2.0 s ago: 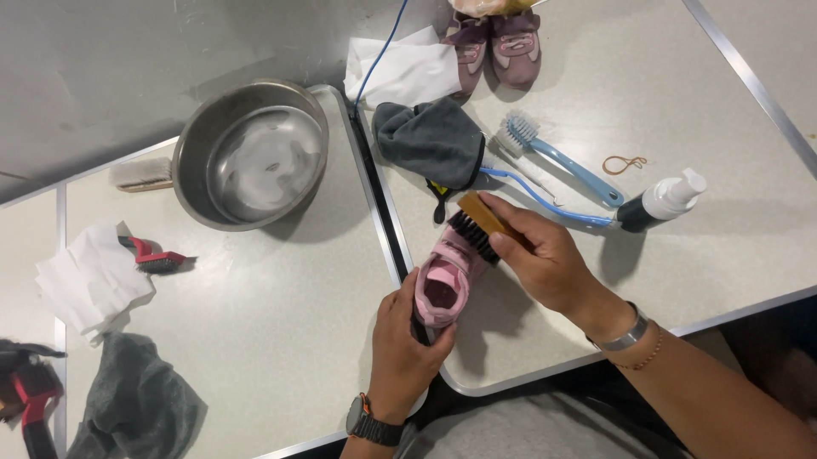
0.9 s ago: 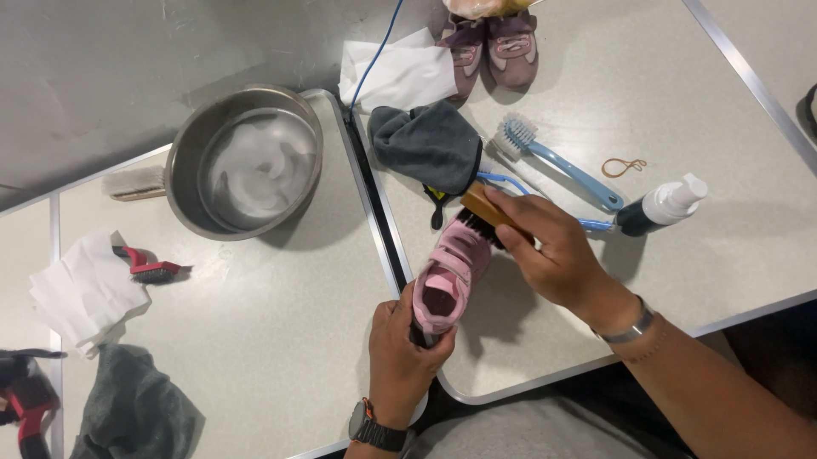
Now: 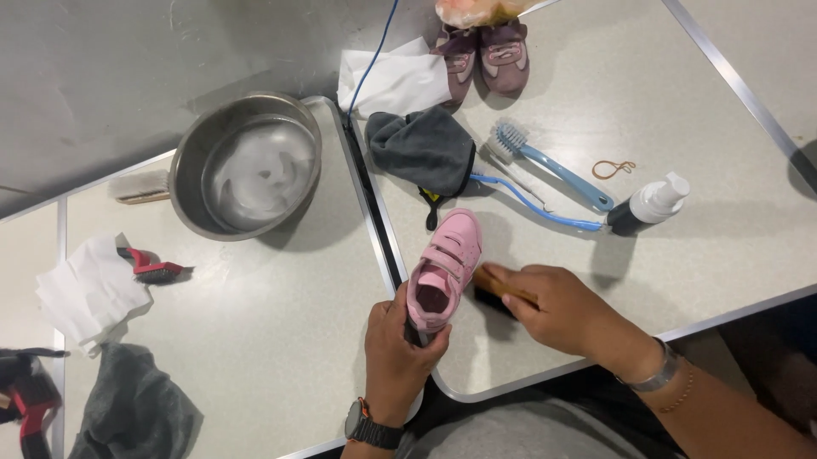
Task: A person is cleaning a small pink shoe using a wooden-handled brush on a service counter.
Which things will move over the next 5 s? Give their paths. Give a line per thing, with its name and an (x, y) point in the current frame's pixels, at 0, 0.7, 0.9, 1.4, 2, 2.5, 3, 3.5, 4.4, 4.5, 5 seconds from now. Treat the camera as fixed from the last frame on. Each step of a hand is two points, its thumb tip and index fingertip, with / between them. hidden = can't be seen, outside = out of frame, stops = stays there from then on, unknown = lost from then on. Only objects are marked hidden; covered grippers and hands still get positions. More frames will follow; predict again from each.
small pink velcro shoe: (444, 270) (445, 267) (445, 268) (440, 266) (437, 266) (441, 265) (439, 261) (434, 265) (451, 268) (455, 268) (458, 254)
wooden brush with black bristles: (500, 291) (499, 296) (505, 214) (481, 303) (479, 261) (494, 276) (489, 316) (510, 276) (514, 290) (522, 292) (468, 286)
left hand: (446, 328)/(418, 281) (448, 328)/(421, 283) (448, 329)/(420, 282) (446, 327)/(419, 284) (450, 327)/(418, 283) (447, 325)/(417, 282) (451, 322)/(408, 275) (416, 326)/(406, 279) (442, 272)/(431, 266) (450, 265)/(435, 267) (462, 265)/(454, 272)
right hand: (507, 289)/(486, 255) (502, 291)/(485, 274) (510, 227)/(510, 179) (482, 320)/(467, 272) (482, 275)/(482, 229) (499, 290)/(491, 242) (501, 316)/(476, 283) (526, 277)/(507, 251) (535, 306)/(519, 263) (540, 308)/(523, 264) (503, 311)/(483, 303)

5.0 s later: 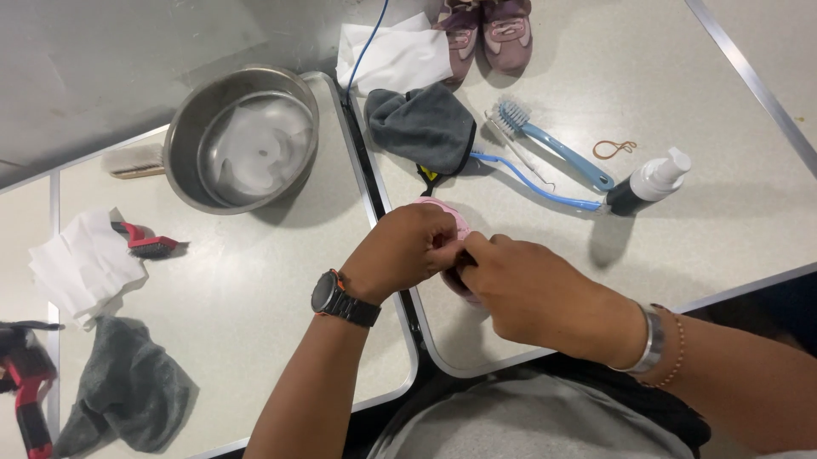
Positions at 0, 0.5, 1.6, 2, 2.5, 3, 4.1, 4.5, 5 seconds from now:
small pink velcro shoe: (457, 232) (454, 224) (457, 235) (453, 246) (458, 254) (463, 254) (456, 246) (455, 242) (439, 218)
wooden brush with black bristles: (466, 264) (457, 275) (452, 271) (461, 273) (464, 266) (484, 257) (488, 255) (487, 263) (485, 272)
left hand: (461, 242)/(452, 250) (459, 236)/(455, 243) (456, 239)/(454, 246) (452, 237)/(455, 243) (457, 236)/(455, 244) (459, 246)/(453, 249) (446, 269)/(446, 257) (456, 264)/(455, 253) (479, 285)/(474, 283)
right hand: (501, 288)/(481, 281) (449, 255)/(464, 258) (482, 282)/(476, 302) (468, 288)/(449, 264) (474, 282)/(463, 286) (475, 275)/(492, 259) (488, 270)/(503, 257) (495, 282)/(486, 229) (447, 312)/(447, 259)

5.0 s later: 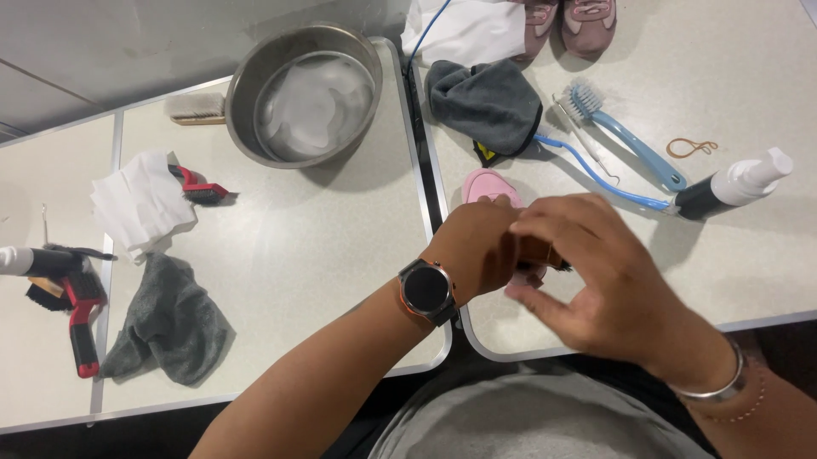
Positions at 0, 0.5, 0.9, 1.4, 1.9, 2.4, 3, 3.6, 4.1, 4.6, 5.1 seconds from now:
small pink velcro shoe: (495, 195) (492, 194) (494, 197) (491, 199) (506, 208) (517, 217) (517, 219) (521, 238) (516, 236) (513, 232) (496, 233)
wooden brush with black bristles: (546, 255) (546, 255) (553, 245) (551, 246) (569, 241) (571, 241) (541, 255) (602, 297) (594, 275) (593, 254) (588, 255)
left hand: (528, 268)/(522, 267) (530, 254)/(519, 238) (510, 251)/(513, 237) (541, 271)/(509, 239) (520, 253)/(515, 243) (513, 231)/(509, 232) (523, 227)/(503, 237) (503, 235)/(495, 238) (506, 236)/(490, 240) (549, 305)/(531, 286) (474, 308)/(484, 276)
right hand: (506, 287)/(516, 231) (428, 342)/(448, 280) (542, 274)/(542, 230) (545, 254)/(538, 234) (575, 250)/(573, 232) (568, 242)/(562, 223) (535, 250)/(527, 237) (580, 289)/(606, 295) (607, 288)/(600, 259) (610, 268)/(612, 235) (591, 278)/(605, 247)

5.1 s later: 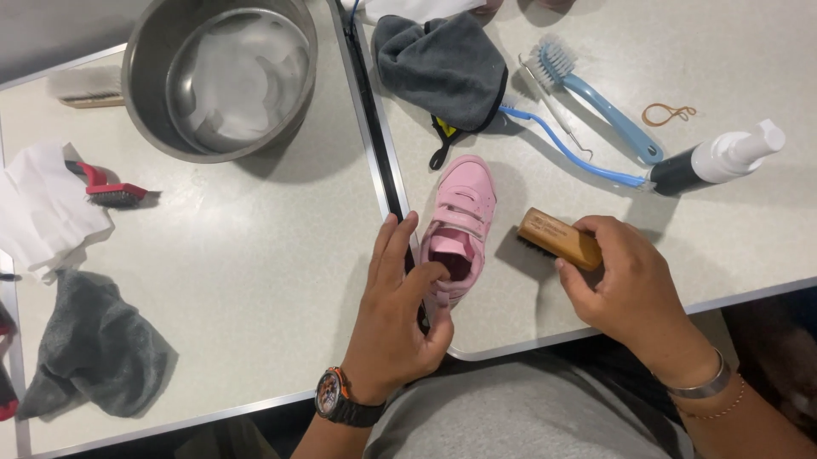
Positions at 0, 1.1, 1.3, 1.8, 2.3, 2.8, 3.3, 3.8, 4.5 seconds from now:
small pink velcro shoe: (458, 227) (465, 236) (469, 233) (468, 240) (467, 235) (475, 228) stops
wooden brush with black bristles: (558, 238) (504, 222) (489, 279) (516, 214) (508, 224) (482, 306) (486, 306) (514, 230) (502, 268)
left hand: (437, 312)/(446, 277) (468, 295)/(441, 250) (465, 302)/(441, 249) (472, 301)/(443, 245) (468, 302)/(442, 246) (471, 307)/(445, 244) (471, 313)/(444, 247) (460, 299)/(441, 248) (464, 302)/(438, 246)
right hand: (561, 264)/(576, 231) (503, 251)/(532, 238) (488, 311)/(513, 299) (510, 245)/(535, 235) (504, 252)/(523, 236) (483, 332)/(487, 303) (486, 330)/(494, 309) (507, 262)/(533, 251) (496, 298)/(521, 292)

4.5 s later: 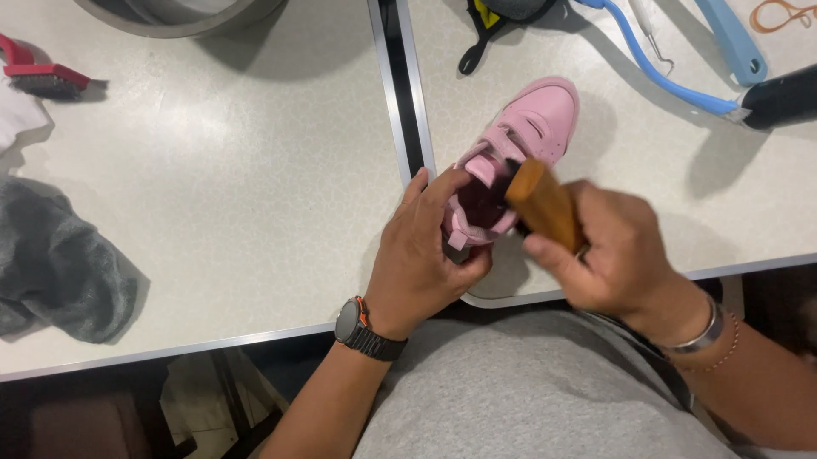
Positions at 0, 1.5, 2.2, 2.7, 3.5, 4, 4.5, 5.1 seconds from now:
small pink velcro shoe: (508, 156) (508, 155) (502, 152) (506, 155) (500, 164) (503, 169) (500, 166) (499, 181)
wooden brush with black bristles: (541, 208) (516, 250) (552, 172) (513, 252) (511, 250) (509, 261) (508, 244) (518, 222)
left hand: (487, 244)/(467, 176) (492, 241)/(465, 179) (479, 234)/(464, 175) (488, 241)/(464, 177) (486, 251)/(460, 179) (492, 251)/(463, 168) (450, 227)/(470, 187) (432, 233)/(452, 181)
right hand: (532, 244)/(559, 238) (514, 284)/(529, 249) (548, 213)/(576, 188) (513, 282)/(530, 246) (519, 283)/(533, 254) (508, 295)/(535, 273) (499, 274)/(537, 260) (519, 248)/(545, 233)

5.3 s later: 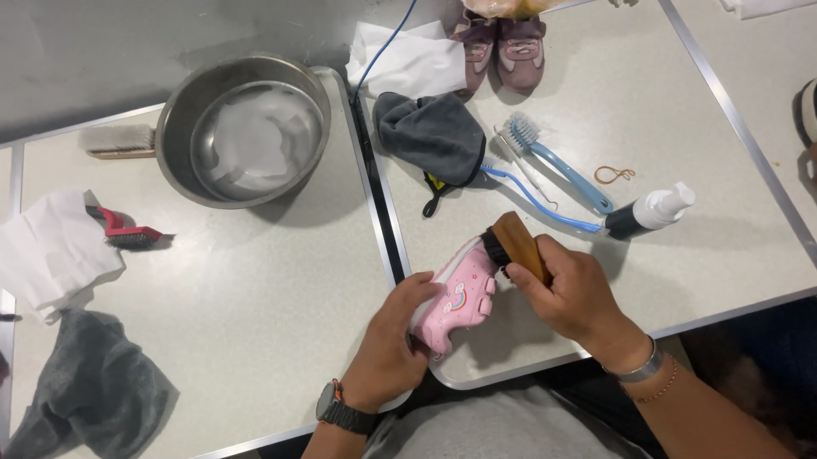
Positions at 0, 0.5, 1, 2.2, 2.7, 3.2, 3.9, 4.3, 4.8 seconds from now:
small pink velcro shoe: (457, 293) (464, 297) (466, 293) (464, 288) (461, 292) (433, 263) (426, 272) (426, 270) (418, 271)
wooden brush with black bristles: (516, 247) (488, 267) (517, 217) (459, 340) (493, 294) (526, 278) (517, 251) (453, 308) (516, 236)
left hand: (425, 339)/(440, 289) (461, 353)/(444, 278) (465, 352)/(443, 277) (450, 357)/(440, 279) (461, 351)/(440, 277) (414, 314)/(399, 267) (421, 327)/(397, 269) (423, 325)/(403, 264) (416, 319)/(390, 268)
right hand: (511, 268)/(549, 278) (490, 291)/(514, 289) (515, 240)/(550, 238) (466, 365)/(485, 337) (489, 320)/(514, 309) (533, 300)/(534, 308) (519, 273)/(515, 265) (454, 333)/(458, 318) (517, 248)/(529, 218)

